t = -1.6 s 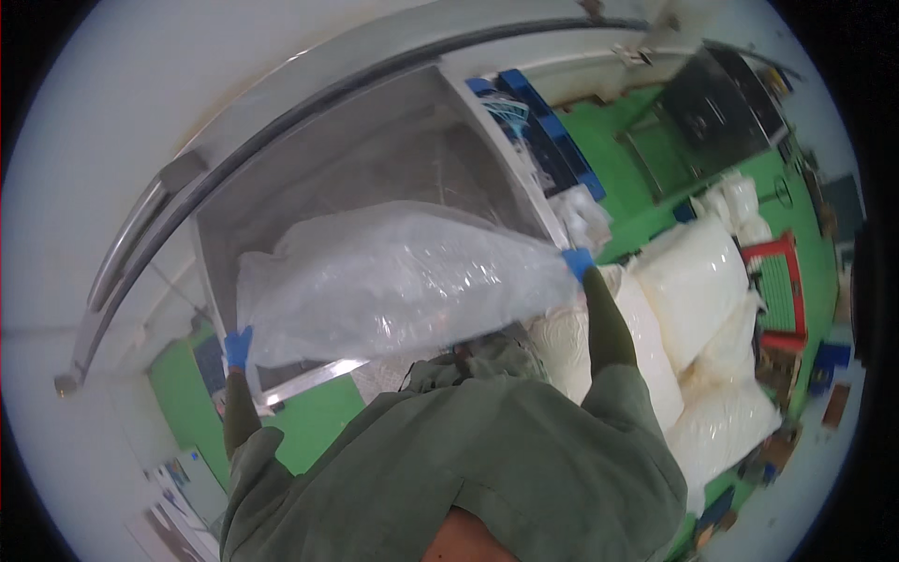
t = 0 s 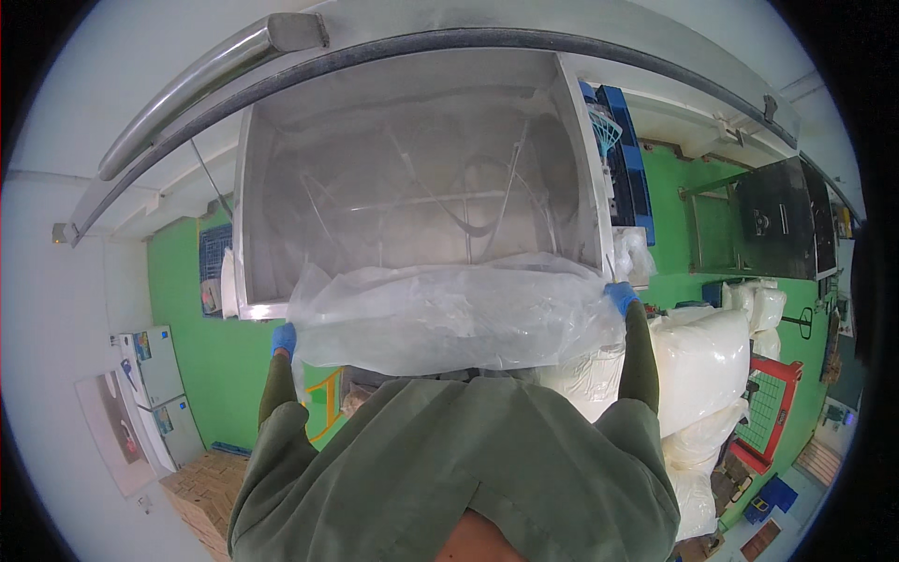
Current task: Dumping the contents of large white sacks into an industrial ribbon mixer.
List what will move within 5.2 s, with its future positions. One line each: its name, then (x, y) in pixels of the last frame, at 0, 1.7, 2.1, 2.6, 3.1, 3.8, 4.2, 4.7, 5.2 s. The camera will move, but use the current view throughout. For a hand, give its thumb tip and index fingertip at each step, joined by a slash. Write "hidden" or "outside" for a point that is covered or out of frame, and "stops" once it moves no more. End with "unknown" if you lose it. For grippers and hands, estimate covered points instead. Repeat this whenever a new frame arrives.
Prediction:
empty clear plastic bag: (449, 318) (424, 261) (386, 228) (319, 256) (268, 264) hidden hidden hidden hidden
slim utility knife: (611, 271) hidden (685, 178) (547, 175) (539, 202) (526, 246) (621, 311) (638, 356) (641, 378)
left hand: (297, 330)/(294, 332) (254, 261)/(257, 261) (200, 258)/(200, 243) (172, 263)/(173, 265) (331, 253)/(312, 252) (485, 254)/(488, 253) (611, 319)/(613, 326) (628, 362)/(628, 367) (639, 373)/(633, 378)
right hand: (602, 293)/(607, 296) (646, 213)/(638, 208) (661, 172)/(642, 166) (539, 202)/(542, 190) (375, 233)/(381, 221) (540, 245)/(535, 250) (619, 327)/(615, 321) (622, 366)/(630, 362) (636, 384)/(643, 380)

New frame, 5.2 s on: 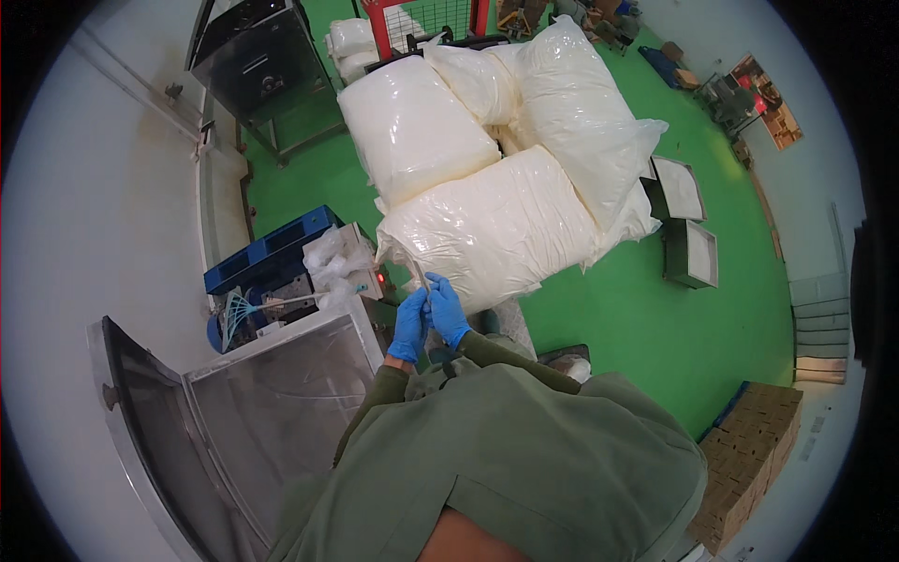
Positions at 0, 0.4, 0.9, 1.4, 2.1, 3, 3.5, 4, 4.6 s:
plastic sack of white powder: (582, 115) (582, 115) (582, 115) (582, 115) (583, 108) (560, 96) (554, 106) (548, 122) (547, 116)
slim utility knife: (424, 285) (428, 277) (426, 271) (395, 296) (393, 337) hidden hidden (402, 346) (446, 231)
left hand: (420, 292)/(426, 298) (422, 271)/(435, 275) (430, 278)/(440, 284) (403, 293)/(408, 305) (403, 341)/(403, 355) (398, 386)/(392, 396) (409, 374)/(405, 383) (411, 351)/(415, 361) (463, 238)/(459, 240)
right hand: (431, 291)/(427, 277) (433, 282)/(429, 257) (441, 287)/(441, 268) (525, 271)/(526, 266) (627, 131)/(648, 140) (573, 130)/(587, 132) (565, 154)/(579, 159) (555, 154)/(564, 159) (521, 192)/(532, 201)

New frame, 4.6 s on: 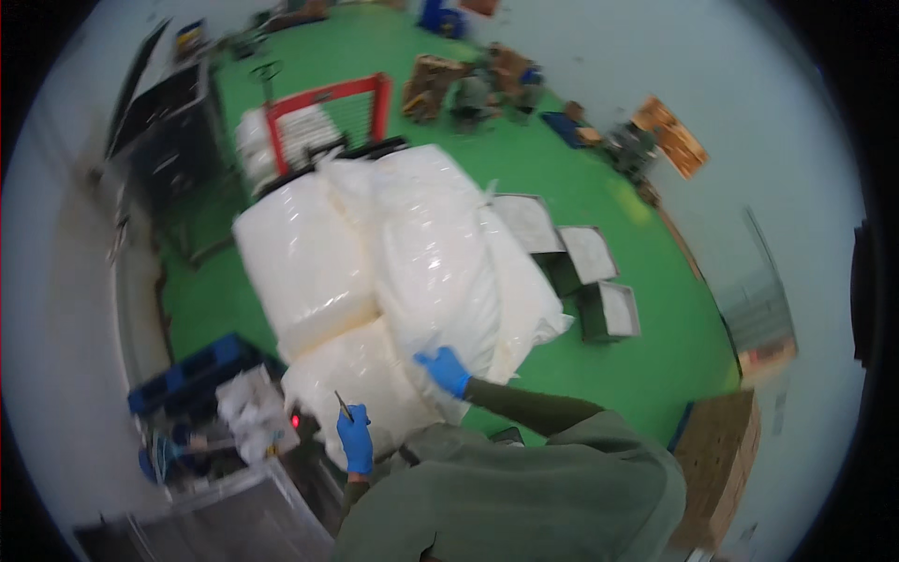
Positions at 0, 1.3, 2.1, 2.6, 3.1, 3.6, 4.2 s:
plastic sack of white powder: (435, 267) (425, 303) (410, 378) (398, 445) outside outside outside
slim utility knife: (344, 407) (369, 385) (291, 433) (301, 549) outside outside hidden
left hand: (363, 413)/(359, 415) (391, 370)/(397, 382) (310, 419)/(314, 438) (307, 526)/(319, 536) outside outside outside
right hand: (414, 361)/(427, 363) (398, 209)/(410, 207) (493, 292)/(495, 290) (481, 324)/(481, 306) (320, 458)/(313, 436) (271, 508)/(264, 507) (259, 528)/(258, 518)

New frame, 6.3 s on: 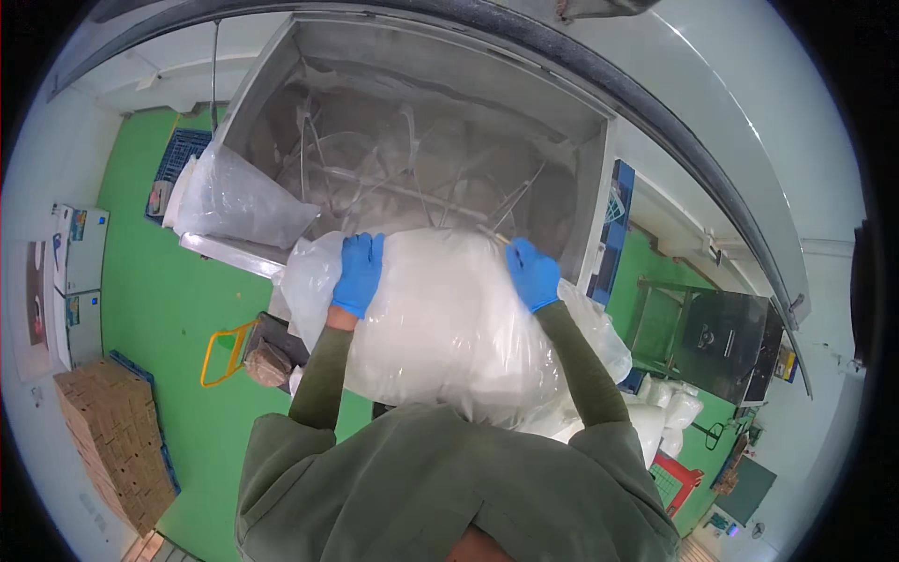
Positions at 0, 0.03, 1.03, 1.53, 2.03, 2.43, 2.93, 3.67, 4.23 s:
plastic sack of white powder: (447, 320) (446, 319) (445, 326) (450, 325) (449, 325) (457, 321) (458, 319) (460, 316) (466, 319)
slim utility knife: (496, 237) (495, 242) (417, 277) (366, 266) (485, 295) (504, 293) (530, 302) (619, 329) (471, 284)
left hand: (370, 258)/(369, 238) (373, 254)/(370, 234) (376, 226)/(363, 228) (367, 223)/(373, 217) (367, 224)/(374, 213) (358, 220)/(366, 210) (349, 217)/(362, 205) (360, 213)/(366, 204) (368, 209)/(368, 209)
right hand: (512, 252)/(514, 250) (506, 254)/(508, 251) (440, 286)/(440, 284) (394, 273)/(395, 271) (510, 302)/(508, 298) (526, 304)/(524, 295) (552, 312)/(549, 308) (637, 347)/(639, 347) (472, 306)/(491, 294)

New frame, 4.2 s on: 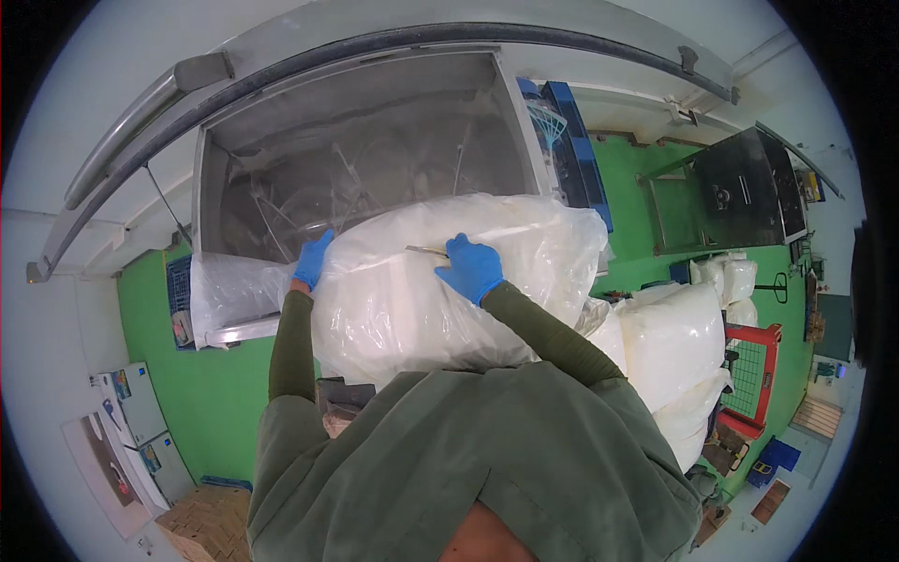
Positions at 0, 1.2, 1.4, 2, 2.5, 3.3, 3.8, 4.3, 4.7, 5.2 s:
plastic sack of white powder: (452, 285) (463, 274) (455, 280) (452, 259) (444, 239) (426, 237) (425, 241) (428, 253) (416, 269) (434, 276)
slim utility knife: (428, 251) (529, 345) (568, 377) (577, 289) (571, 213) (544, 236) (547, 236) (555, 268) (588, 231) (616, 225)
left hand: (331, 241)/(333, 242) (345, 225)/(352, 229) (268, 257)/(278, 253) (305, 272)/(307, 287) (318, 288)/(320, 284) (308, 283)/(310, 278) (313, 268)/(323, 268) (303, 295)/(304, 293) (267, 300)/(276, 302) (277, 324)/(275, 313)
right hand: (439, 269)/(452, 251) (513, 345)/(514, 354) (547, 375)/(552, 388) (562, 295)/(564, 308) (563, 216)/(570, 223) (536, 241)/(540, 248) (537, 242)/(540, 251) (541, 275)/(545, 284) (574, 239)/(572, 251) (603, 230)/(601, 242)

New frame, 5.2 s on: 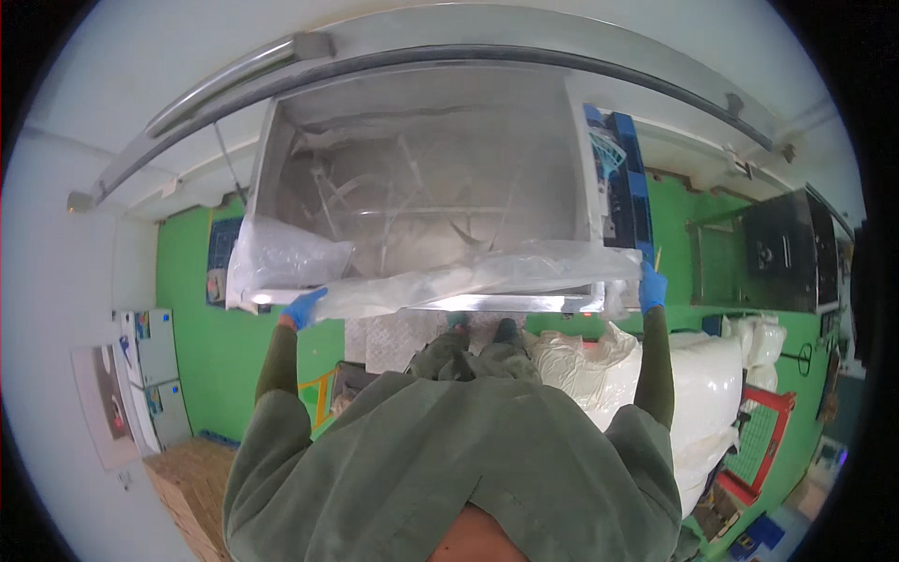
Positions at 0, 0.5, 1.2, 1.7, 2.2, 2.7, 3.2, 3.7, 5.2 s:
plastic sack of white powder: (478, 278) (443, 258) (453, 224) (444, 239) (422, 258) (458, 247) (493, 268) (476, 215) (404, 211)
slim utility knife: (657, 261) (661, 237) (659, 209) (640, 228) (500, 232) (496, 192) (591, 253) (610, 224) (423, 140)
left hand: (317, 295)/(317, 285) (253, 215)/(258, 217) (242, 213)/(250, 221) (240, 220)/(248, 226) (341, 208)/(348, 213) (353, 218)/(369, 234) (438, 225)/(432, 230) (384, 182)/(378, 170) (290, 200)/(285, 187)
right hand: (644, 264)/(641, 275) (645, 237)/(646, 245) (632, 209)/(632, 223) (625, 229)/(625, 239) (473, 246)/(488, 215) (482, 213)/(474, 205) (565, 274)/(564, 263) (581, 231)/(590, 219) (439, 157)/(447, 159)

